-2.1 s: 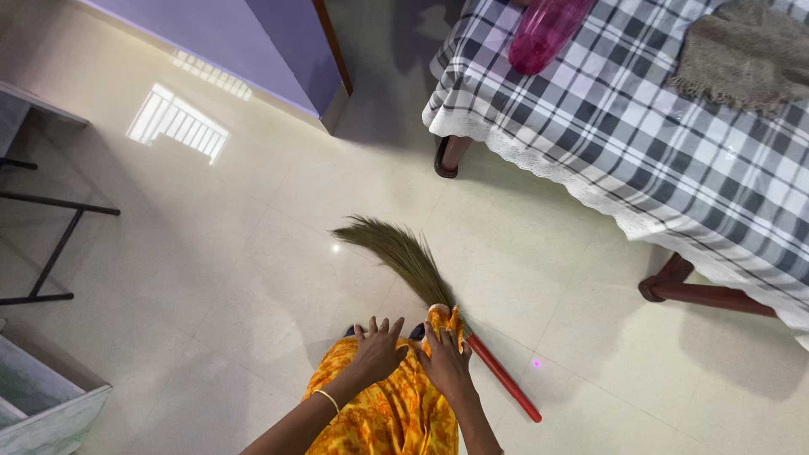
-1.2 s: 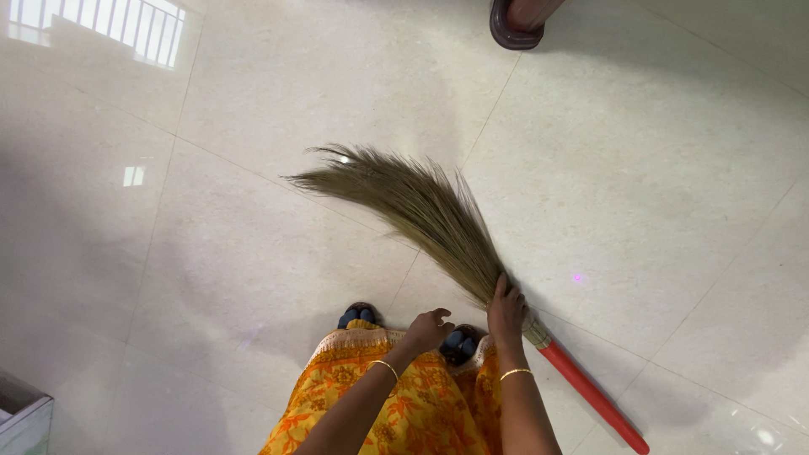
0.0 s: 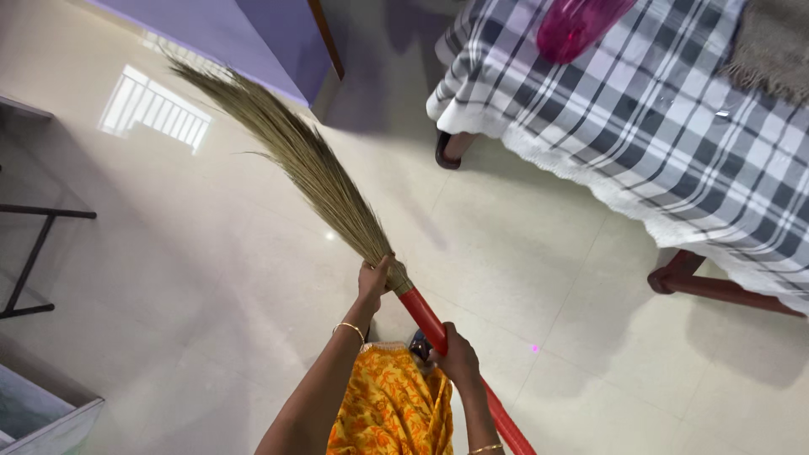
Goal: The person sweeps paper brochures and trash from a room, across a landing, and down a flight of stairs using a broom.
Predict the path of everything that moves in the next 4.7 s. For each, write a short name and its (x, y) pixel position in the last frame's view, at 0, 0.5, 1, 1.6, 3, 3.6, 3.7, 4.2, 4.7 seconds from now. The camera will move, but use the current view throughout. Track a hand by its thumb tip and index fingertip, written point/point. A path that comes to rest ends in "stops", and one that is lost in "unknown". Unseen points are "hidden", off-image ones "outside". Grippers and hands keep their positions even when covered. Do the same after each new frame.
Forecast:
grass broom with red handle: (399, 281) (331, 258) (145, 228) outside outside outside outside outside outside
left hand: (391, 256)/(385, 258) (358, 267)/(363, 267) (224, 218)/(229, 221) (32, 216)/(56, 217) outside outside outside outside outside
right hand: (426, 356)/(440, 320) (346, 360)/(354, 320) (136, 331)/(170, 286) outside outside outside outside outside outside

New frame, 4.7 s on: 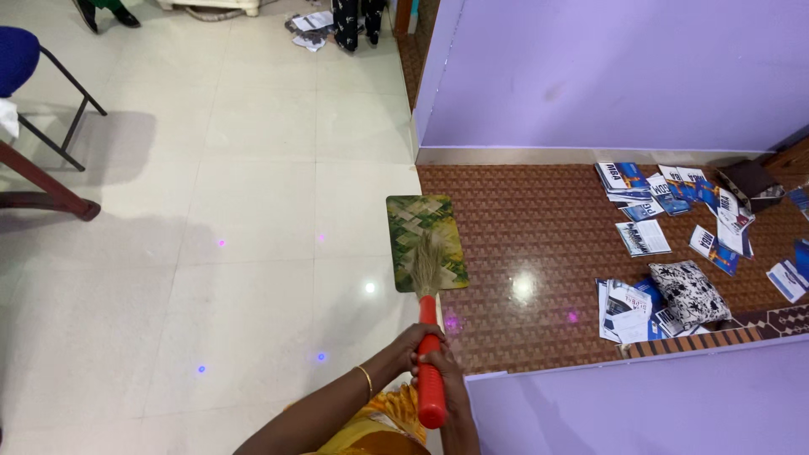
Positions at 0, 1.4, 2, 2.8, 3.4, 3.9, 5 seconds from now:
grass broom with red handle: (427, 297) (543, 151) (612, 109) (725, 107) (802, 126) outside outside
left hand: (444, 335)/(443, 339) (540, 172)/(530, 180) (598, 129)/(592, 135) (706, 123)/(699, 129) (775, 140)/(770, 146) outside outside
right hand: (424, 357)/(427, 341) (531, 170)/(524, 173) (587, 116)/(587, 123) (703, 106)/(699, 114) (781, 117)/(777, 125) outside outside

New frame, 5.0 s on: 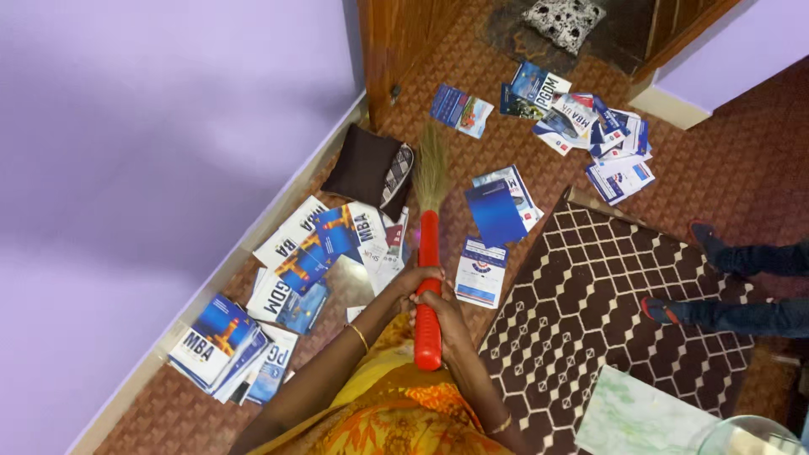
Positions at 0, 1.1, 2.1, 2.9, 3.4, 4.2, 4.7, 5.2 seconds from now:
grass broom with red handle: (430, 212) outside outside outside outside outside outside outside
left hand: (440, 272)/(436, 252) outside outside outside outside outside outside outside
right hand: (420, 288)/(423, 272) outside outside outside outside outside outside outside

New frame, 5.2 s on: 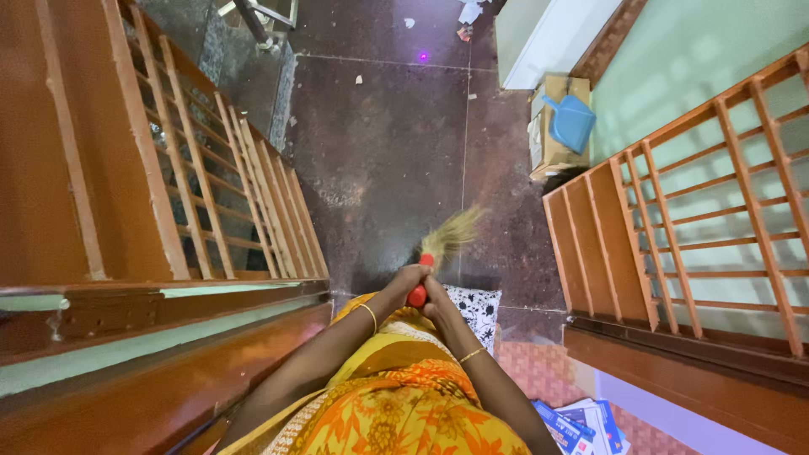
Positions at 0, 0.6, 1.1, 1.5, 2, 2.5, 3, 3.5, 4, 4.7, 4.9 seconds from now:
grass broom with red handle: (427, 255) (481, 180) (488, 139) (540, 122) (540, 87) (532, 67) (487, 23) (497, 82) (451, 50) (405, 45) (380, 40)
left hand: (432, 267)/(436, 272) (468, 223)/(469, 228) (497, 176)/(496, 184) (533, 150)/(535, 159) (556, 120)/(555, 129) (565, 88)/(567, 98) (534, 53)/(534, 64) (537, 78)/(539, 83) (508, 65)/(511, 67) (452, 54)/(447, 64) (445, 49)/(438, 58)
right hand: (419, 268)/(409, 268) (457, 214)/(452, 214) (483, 176)/(474, 175) (520, 154)/(516, 154) (549, 118)/(539, 123) (552, 85)/(541, 91) (528, 58)/(521, 65) (548, 74)/(542, 83) (507, 76)/(499, 77) (438, 75)/(433, 76) (430, 72)/(426, 73)

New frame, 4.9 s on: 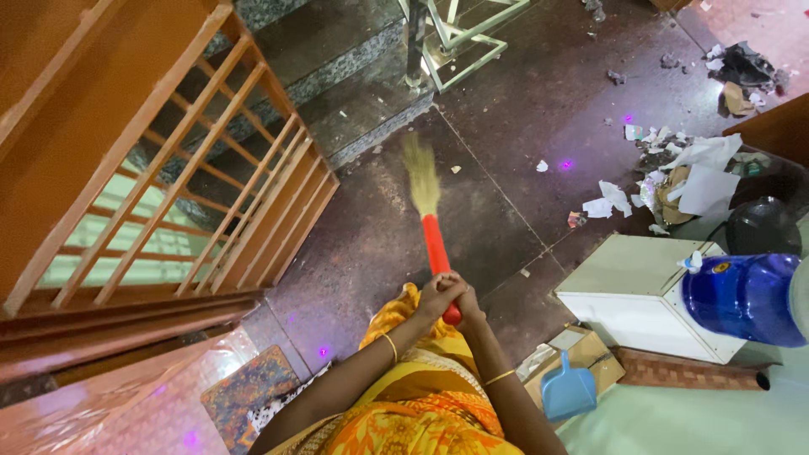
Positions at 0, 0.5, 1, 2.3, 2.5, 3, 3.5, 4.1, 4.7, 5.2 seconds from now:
grass broom with red handle: (429, 216) (437, 179) (454, 118) (524, 145) (551, 145) (530, 216) (532, 184) (561, 232) (640, 207) (655, 153)
large white paper scrap: (597, 207) (597, 207) (597, 207) (597, 207) (597, 207) (597, 207) (597, 207) (597, 207) (685, 138) (703, 75)
long torn white paper scrap: (616, 197) (616, 197) (616, 197) (616, 197) (616, 197) (616, 197) (616, 197) (616, 197) (706, 149) (716, 100)
crumpled red and white wrapper: (575, 220) (575, 220) (575, 220) (575, 220) (575, 220) (575, 220) (575, 220) (575, 220) (723, 81) (636, 126)
left hand: (462, 286)/(457, 280) (475, 206)/(470, 209) (491, 170)/(485, 171) (522, 197)/(518, 200) (535, 203)/(531, 205) (483, 225)/(480, 229) (493, 231)/(491, 225) (539, 263)/(529, 261) (603, 254)/(593, 247) (652, 226)/(631, 212)
right hand: (442, 280)/(439, 277) (455, 210)/(449, 209) (476, 168)/(467, 166) (505, 199)/(497, 198) (515, 206)/(509, 203) (474, 219)/(475, 218) (489, 220)/(489, 218) (536, 243)/(533, 238) (596, 235)/(589, 229) (642, 208)/(631, 201)

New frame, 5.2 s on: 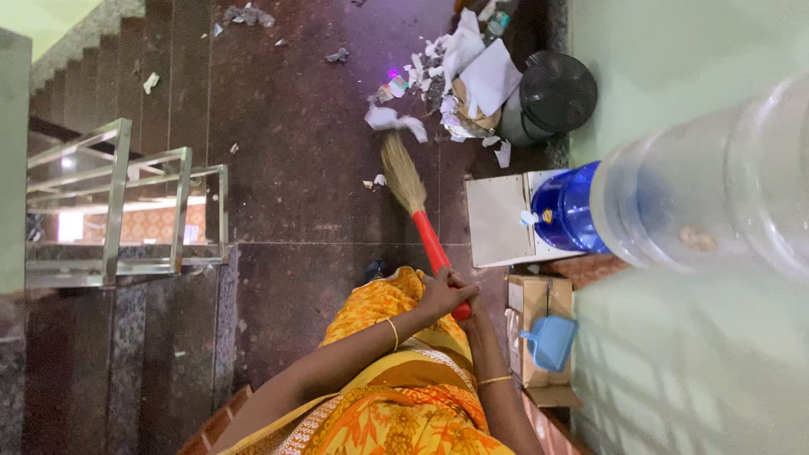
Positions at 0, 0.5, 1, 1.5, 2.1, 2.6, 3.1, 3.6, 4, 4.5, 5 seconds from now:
grass broom with red handle: (418, 212) (416, 238) (434, 247) (384, 252) (330, 220) (298, 234) (272, 131) (273, 150) (231, 112) (246, 141) (295, 132)
large white paper scrap: (380, 118) (305, 111) stops
long torn white paper scrap: (412, 126) (377, 100) stops
left hand: (475, 292)/(452, 278) (515, 258)/(488, 262) (495, 263)/(490, 264) (476, 261)/(464, 264) (388, 256)/(387, 254) (354, 206)/(365, 210) (336, 143)/(336, 149) (331, 140)/(334, 145) (295, 127)/(298, 135) (301, 165)/(305, 169) (346, 205)/(337, 213)
right hand: (454, 274)/(443, 272) (490, 265)/(478, 267) (478, 274)/(471, 276) (457, 273)/(449, 273) (382, 264)/(376, 266) (351, 222)/(349, 227) (339, 162)/(334, 165) (324, 152)/(321, 158) (296, 150)/(293, 155) (294, 179)/(287, 183) (334, 204)/(326, 204)

